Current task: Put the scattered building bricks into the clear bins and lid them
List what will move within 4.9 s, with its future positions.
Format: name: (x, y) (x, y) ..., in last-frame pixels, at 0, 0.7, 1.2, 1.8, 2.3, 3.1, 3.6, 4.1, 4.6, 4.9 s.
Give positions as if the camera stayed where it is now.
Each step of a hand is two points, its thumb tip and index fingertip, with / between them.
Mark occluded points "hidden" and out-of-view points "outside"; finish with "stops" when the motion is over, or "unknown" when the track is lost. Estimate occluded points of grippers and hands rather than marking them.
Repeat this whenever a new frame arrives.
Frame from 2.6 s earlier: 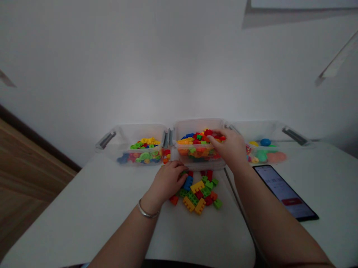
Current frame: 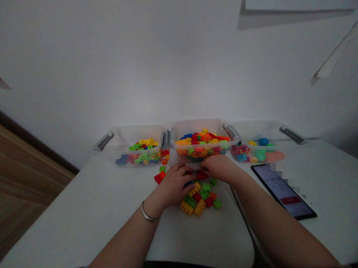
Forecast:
long red brick: (202, 175) (191, 170) (195, 154) (199, 140) stops
red square brick: (165, 153) (165, 153) (165, 153) (165, 153) (165, 153) (166, 152) hidden hidden (166, 171) (166, 170)
left hand: (195, 185)/(198, 181) (190, 173)/(191, 167) (184, 167)/(186, 163) (176, 169)/(173, 163) (165, 165)/(164, 158) (168, 161)/(171, 159) (174, 161)/(174, 151) unknown
right hand: (206, 169)/(205, 172) (199, 165)/(199, 168) (202, 158)/(200, 153) (209, 142)/(210, 137) (209, 143)/(208, 141) stops

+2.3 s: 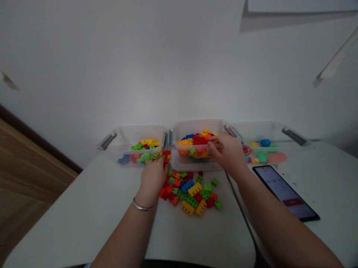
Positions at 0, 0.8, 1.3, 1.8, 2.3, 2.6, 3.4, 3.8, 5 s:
red square brick: (166, 153) (168, 152) hidden hidden (168, 170) (167, 170) (165, 164) (185, 160) (225, 131)
left hand: (166, 165)/(166, 158) (169, 161)/(173, 159) (176, 161)/(175, 151) unknown
right hand: (210, 143)/(209, 142) (210, 144)/(208, 141) (209, 144)/(207, 142) (210, 144)/(207, 141) (209, 144)/(207, 140) (209, 144)/(207, 141) (209, 145)/(207, 143) (210, 144)/(208, 141) (227, 134)/(229, 132)

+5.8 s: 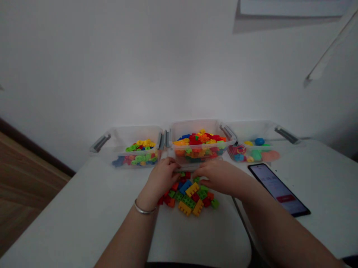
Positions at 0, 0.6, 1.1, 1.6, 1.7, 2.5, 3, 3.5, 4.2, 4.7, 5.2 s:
small green brick: (196, 180) (197, 178) (198, 177) (198, 176) (199, 170) (211, 137) (211, 137) (211, 137) (211, 137) (211, 137) hidden
small green brick: (211, 182) (211, 182) (211, 182) (211, 182) (211, 182) (211, 182) (211, 182) (211, 181) (232, 145) (219, 127) (209, 138)
right hand: (200, 178)/(194, 179) (199, 174)/(196, 177) (200, 177)/(198, 176) (201, 175)/(199, 174) (201, 173)/(200, 170) (220, 135)/(221, 130) (228, 136)/(225, 134) (217, 181)/(209, 174) (231, 149)/(229, 144) (220, 130)/(222, 120) (231, 132)/(237, 115)

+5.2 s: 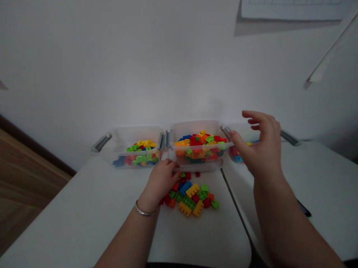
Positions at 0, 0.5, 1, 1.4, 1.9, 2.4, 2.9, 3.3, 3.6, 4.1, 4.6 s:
tiny red brick: (197, 174) (197, 173) (201, 173) (205, 174) (216, 155) (231, 129) (216, 139) hidden hidden hidden hidden
light green square brick: (205, 188) (205, 188) (205, 188) (205, 188) (205, 188) (205, 188) (205, 188) (204, 186) (203, 184) (203, 180) (204, 171)
left hand: (179, 171)/(179, 168) (180, 172)/(179, 169) (180, 171)/(179, 169) (180, 172)/(179, 169) (180, 172)/(179, 169) (183, 178)/(185, 174) (182, 176)/(184, 173) (179, 172)/(180, 169) (179, 173)/(180, 170) (186, 180)/(185, 173) (182, 178)/(183, 175)
right hand: (231, 133)/(237, 116) (199, 173)/(197, 176) (202, 171)/(201, 175) (211, 172)/(208, 175) (209, 173)/(205, 178) (229, 134)/(228, 130) (220, 145)/(216, 139) (208, 187)/(198, 184) (208, 186)/(201, 182) (208, 181)/(202, 177) (213, 174)/(204, 168)

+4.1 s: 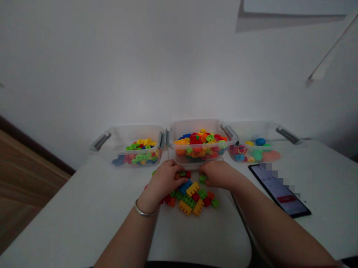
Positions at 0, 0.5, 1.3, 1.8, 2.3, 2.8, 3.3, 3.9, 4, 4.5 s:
light green square brick: (203, 179) (204, 170) (204, 138) stops
long yellow brick: (192, 189) (192, 189) (192, 189) (192, 189) (192, 189) (201, 180) (199, 179) (198, 180) (198, 180) (209, 150)
right hand: (208, 179)/(202, 176) (214, 172)/(204, 167) (215, 139)/(218, 120) (210, 179)/(205, 174) (199, 184)/(194, 185) (207, 174)/(201, 174) (205, 169)/(203, 173) (203, 172)/(200, 176) (203, 172)/(201, 176) (214, 152)/(216, 155)

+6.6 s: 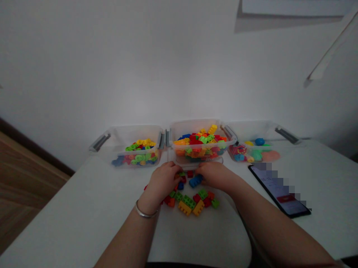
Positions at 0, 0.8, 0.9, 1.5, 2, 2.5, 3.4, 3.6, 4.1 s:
long blue brick: (195, 181) (211, 144) (222, 127) (197, 131) stops
red square brick: (190, 173) (190, 173) (190, 173) (190, 173) (190, 173) (193, 177) (214, 141) (225, 131) (219, 138)
right hand: (203, 179)/(199, 179) (216, 148)/(211, 139) (222, 136)/(221, 127) (220, 135)/(222, 123) (198, 176)/(190, 174) (197, 179)/(193, 178) (213, 147)/(211, 140) (221, 135)/(221, 129) (218, 138)/(216, 128)

